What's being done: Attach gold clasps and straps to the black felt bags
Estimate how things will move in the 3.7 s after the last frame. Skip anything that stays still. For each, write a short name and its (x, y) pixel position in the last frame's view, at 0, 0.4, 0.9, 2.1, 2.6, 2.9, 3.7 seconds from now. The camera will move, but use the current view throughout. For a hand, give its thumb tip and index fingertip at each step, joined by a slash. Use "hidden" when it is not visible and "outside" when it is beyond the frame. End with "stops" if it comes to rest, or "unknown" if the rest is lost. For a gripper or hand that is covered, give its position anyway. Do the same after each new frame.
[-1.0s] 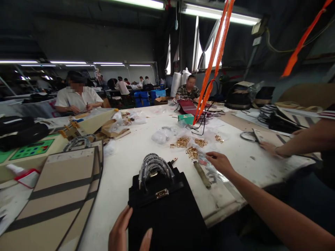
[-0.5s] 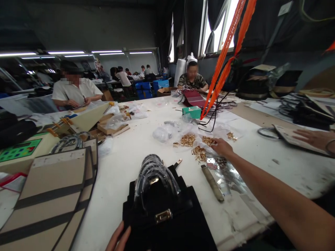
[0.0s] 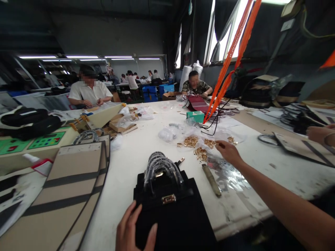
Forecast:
black felt bag panel with handles and beige backing: hidden (177, 246) outside outside outside outside outside
small gold clasp fitting: (216, 144) (167, 238) (179, 207) (187, 215) (184, 213) (182, 211) (178, 209)
right hand: (217, 146)/(215, 143) (170, 244)/(163, 232) (180, 213)/(175, 200) (191, 219)/(183, 211) (188, 221)/(179, 214) (185, 217)/(181, 209) (182, 215)/(178, 209)

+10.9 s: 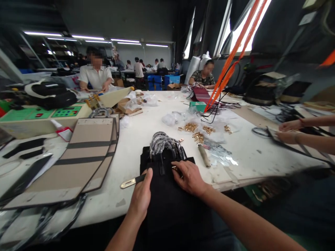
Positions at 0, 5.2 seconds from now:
black felt bag panel with handles and beige backing: (170, 199) (177, 202)
small gold clasp fitting: (174, 168) (170, 181)
left hand: (151, 169)/(153, 167) (162, 164)/(165, 168)
right hand: (176, 172)/(172, 165) (167, 185)/(168, 189)

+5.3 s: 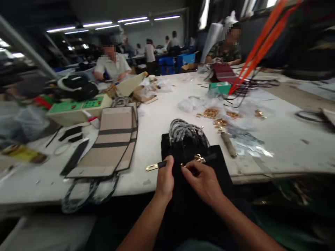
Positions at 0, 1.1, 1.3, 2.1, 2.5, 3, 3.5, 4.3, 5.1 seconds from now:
black felt bag panel with handles and beige backing: (194, 187) (185, 183) (185, 182) (184, 182) (183, 183) (186, 182) (186, 181) (188, 179) (198, 182)
small gold clasp fitting: (183, 166) (178, 160) (178, 159) (177, 160) (176, 163) (176, 162) (178, 162) (176, 161) (178, 154)
left hand: (169, 156)/(175, 159) (167, 159)/(174, 168) (168, 158)/(174, 168) (166, 158)/(172, 169) (167, 164)/(175, 170) (167, 162)/(175, 168) (168, 161)/(175, 168) (168, 163)/(176, 164) (173, 158)/(161, 147)
right hand: (184, 167)/(185, 172) (177, 163)/(181, 168) (177, 163)/(181, 168) (174, 163)/(180, 164) (172, 165)/(178, 168) (173, 164)/(177, 165) (173, 163)/(177, 165) (175, 161)/(178, 164) (227, 135)/(225, 134)

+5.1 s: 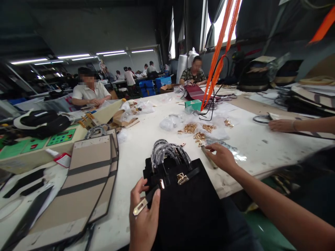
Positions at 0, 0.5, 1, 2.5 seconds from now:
small gold clasp fitting: hidden (201, 141) (201, 187) (205, 168)
left hand: (156, 191)/(143, 179) (187, 189)/(188, 174) (190, 177)/(188, 176) (197, 166)/(191, 166)
right hand: (206, 151)/(204, 149) (199, 142)/(199, 141) (206, 188)/(198, 180) (207, 172)/(204, 167)

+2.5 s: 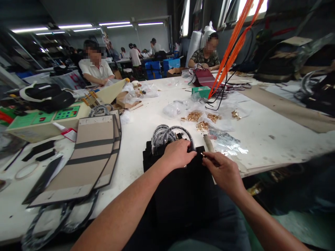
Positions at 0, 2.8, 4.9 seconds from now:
black felt bag panel with handles and beige backing: (183, 192) (166, 213) (96, 189)
small gold clasp fitting: (203, 155) (173, 162) hidden
left hand: (195, 152)/(189, 152) (140, 241)/(152, 219) (70, 163)/(71, 162)
right hand: (205, 159)/(202, 154) (179, 157)/(176, 161) unknown

